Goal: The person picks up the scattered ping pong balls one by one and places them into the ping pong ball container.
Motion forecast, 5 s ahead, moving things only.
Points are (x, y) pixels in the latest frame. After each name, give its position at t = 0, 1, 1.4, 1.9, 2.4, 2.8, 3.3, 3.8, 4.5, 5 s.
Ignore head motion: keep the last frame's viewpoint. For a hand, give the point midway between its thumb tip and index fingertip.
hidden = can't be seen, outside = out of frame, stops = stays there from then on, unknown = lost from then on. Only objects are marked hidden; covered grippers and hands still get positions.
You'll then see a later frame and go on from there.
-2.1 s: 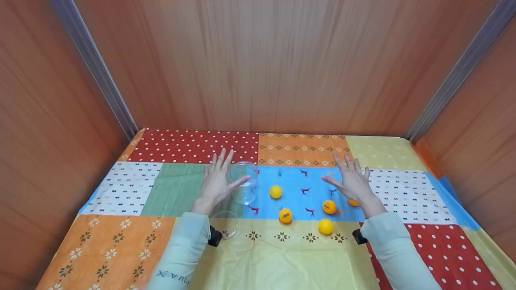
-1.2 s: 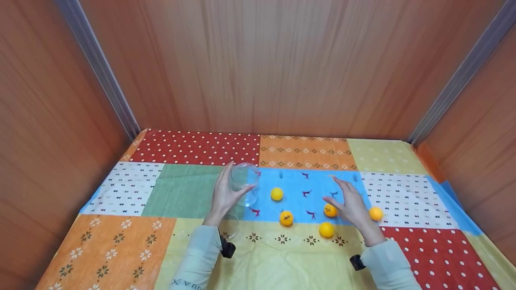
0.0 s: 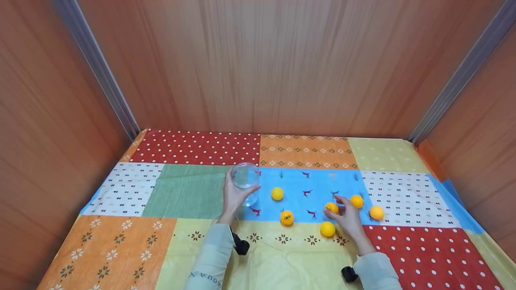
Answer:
orange ping pong ball: (331, 209) (327, 205) (318, 197) (302, 188) (281, 176) (263, 171) (252, 168) (241, 188) stops
right hand: (326, 203) (321, 203) (311, 196) (295, 187) (274, 175) (257, 171) (246, 167) (245, 164) (254, 170) (261, 185)

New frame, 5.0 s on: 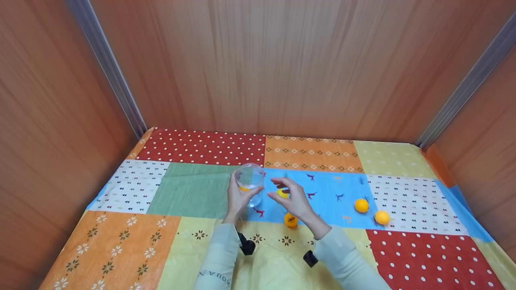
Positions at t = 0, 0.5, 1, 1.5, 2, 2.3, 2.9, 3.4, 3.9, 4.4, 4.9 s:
orange ping pong ball: (290, 221) (290, 221) (290, 221) (291, 220) (290, 220) (290, 220) (287, 217) (284, 211) (278, 202) (272, 190) (265, 180)
right hand: (266, 186) (274, 200) (280, 211) (281, 216) (281, 221) (282, 221) (279, 218) (275, 211) (269, 203) (263, 190) (256, 179)

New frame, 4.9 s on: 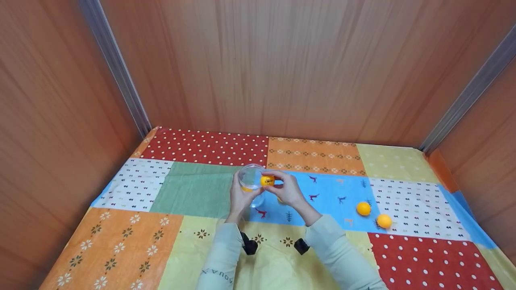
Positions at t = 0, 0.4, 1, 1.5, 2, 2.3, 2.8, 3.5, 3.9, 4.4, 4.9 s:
orange ping pong ball: (268, 180) (263, 174) (259, 170) (250, 186) stops
right hand: (259, 180) (255, 174) (252, 170) (260, 167) (269, 170) (273, 173) (277, 180) (279, 189) (279, 193) stops

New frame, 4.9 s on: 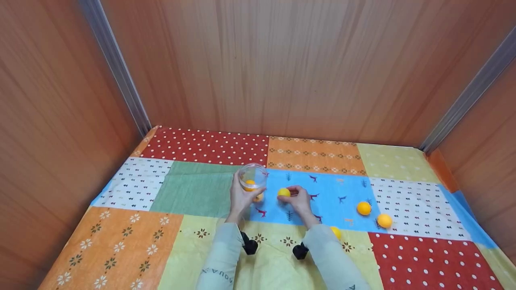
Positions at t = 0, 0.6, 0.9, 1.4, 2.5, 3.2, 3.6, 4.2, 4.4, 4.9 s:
yellow ping pong ball: (284, 193) (282, 186) (280, 182) (273, 174) (256, 171) (258, 181) stops
right hand: (279, 193) (277, 186) (275, 181) (268, 173) (253, 167) (260, 168) (269, 175) (287, 193) (295, 199) (311, 214)

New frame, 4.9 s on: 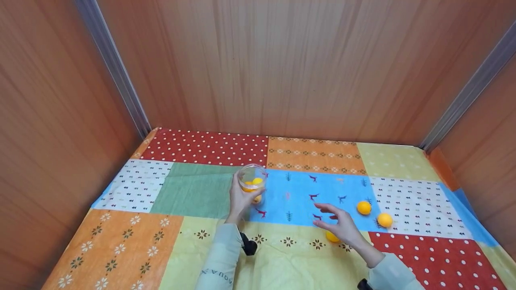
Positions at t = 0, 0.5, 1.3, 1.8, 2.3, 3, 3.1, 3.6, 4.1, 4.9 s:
yellow ping pong ball: (332, 236) (332, 236) (333, 234) (328, 233) (322, 227) (313, 214) (310, 211) (299, 201) (287, 190) (268, 177)
right hand: (311, 214) (321, 225) (322, 234) (318, 232) (312, 227) (303, 214) (301, 212) (289, 202) (276, 191) (259, 176)

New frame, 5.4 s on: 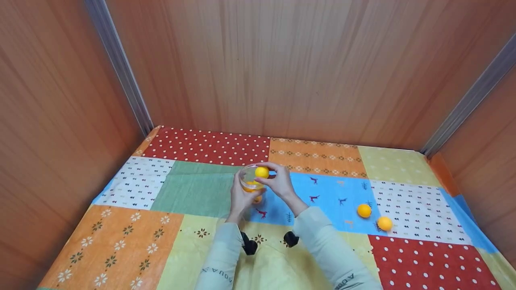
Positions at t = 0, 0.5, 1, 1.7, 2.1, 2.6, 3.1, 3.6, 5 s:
yellow ping pong ball: (261, 172) (250, 187) stops
right hand: (253, 172) (251, 169) (259, 168) (282, 169) (301, 171) (324, 177) (345, 189) (361, 199) (385, 212)

